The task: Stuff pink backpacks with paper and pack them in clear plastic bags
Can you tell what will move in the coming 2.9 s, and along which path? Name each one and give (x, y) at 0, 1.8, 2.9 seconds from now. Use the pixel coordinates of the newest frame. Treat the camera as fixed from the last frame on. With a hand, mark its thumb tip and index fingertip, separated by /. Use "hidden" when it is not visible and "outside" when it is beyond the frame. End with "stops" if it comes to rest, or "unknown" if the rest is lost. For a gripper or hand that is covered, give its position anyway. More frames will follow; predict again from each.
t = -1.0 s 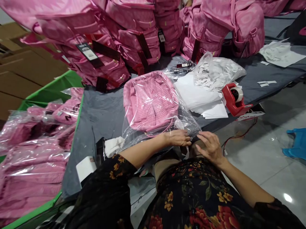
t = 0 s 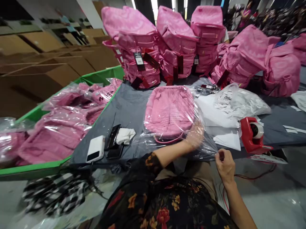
left hand: (204, 132)/(202, 135) (131, 147)/(131, 148) (137, 139)/(136, 136)
right hand: (218, 152)/(217, 153) (211, 145)/(212, 142) (210, 131)/(209, 133)

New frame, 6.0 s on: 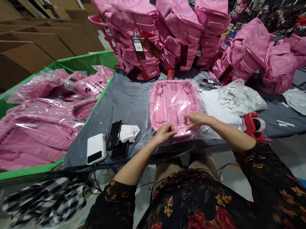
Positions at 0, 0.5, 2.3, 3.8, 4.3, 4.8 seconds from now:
pink backpack: (175, 107) (175, 107) (175, 107) (175, 107) (183, 112) (59, 28)
clear plastic bag: (176, 113) (176, 113) (166, 112) (179, 117) (186, 117) (72, 41)
left hand: (176, 132)/(172, 133) (171, 135)/(167, 133) (160, 133)/(154, 135) (152, 113)/(150, 117) (162, 128)/(156, 110) (113, 93)/(121, 96)
right hand: (186, 128)/(189, 123) (190, 140)/(183, 132) (262, 140)/(262, 150) (213, 128)/(214, 125) unknown

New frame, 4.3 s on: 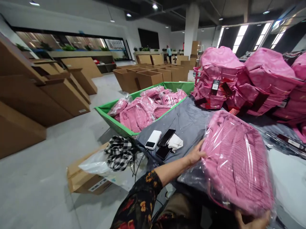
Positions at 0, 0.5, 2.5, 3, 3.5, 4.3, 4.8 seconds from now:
pink backpack: (237, 162) (183, 78) (168, 97) stops
clear plastic bag: (232, 167) (180, 81) (168, 97) stops
pink backpack: (220, 64) (220, 64) (211, 69) (217, 101) (226, 158) (233, 179) (234, 171)
left hand: (205, 163)/(206, 142) (185, 114)/(187, 118) (209, 148)/(212, 149) (211, 140)/(212, 142) (197, 137)/(196, 132) (245, 177)/(236, 171) (211, 188)/(218, 185)

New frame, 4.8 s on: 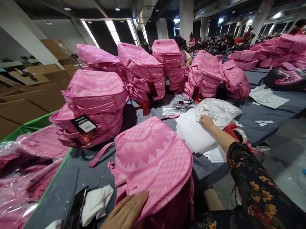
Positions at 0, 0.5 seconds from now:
pink backpack: (153, 169) (153, 185)
left hand: (140, 216)/(148, 199) (107, 156)/(111, 162)
right hand: (200, 122)/(200, 122) (189, 211)/(179, 204)

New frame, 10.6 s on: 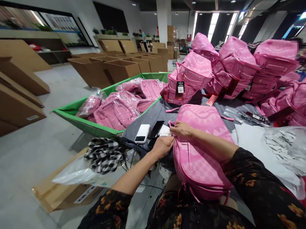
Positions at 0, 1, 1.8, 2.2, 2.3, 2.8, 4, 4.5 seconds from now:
pink backpack: (202, 148) (202, 134) (205, 142) (194, 131) (197, 132) (191, 132) (199, 131) (209, 136)
left hand: (173, 141)/(172, 145) (214, 169)/(208, 163) (182, 139)/(180, 140) (182, 152)/(179, 154) (190, 159)/(187, 159) (221, 171)/(216, 171) (218, 181)/(216, 180) (190, 145)/(183, 137)

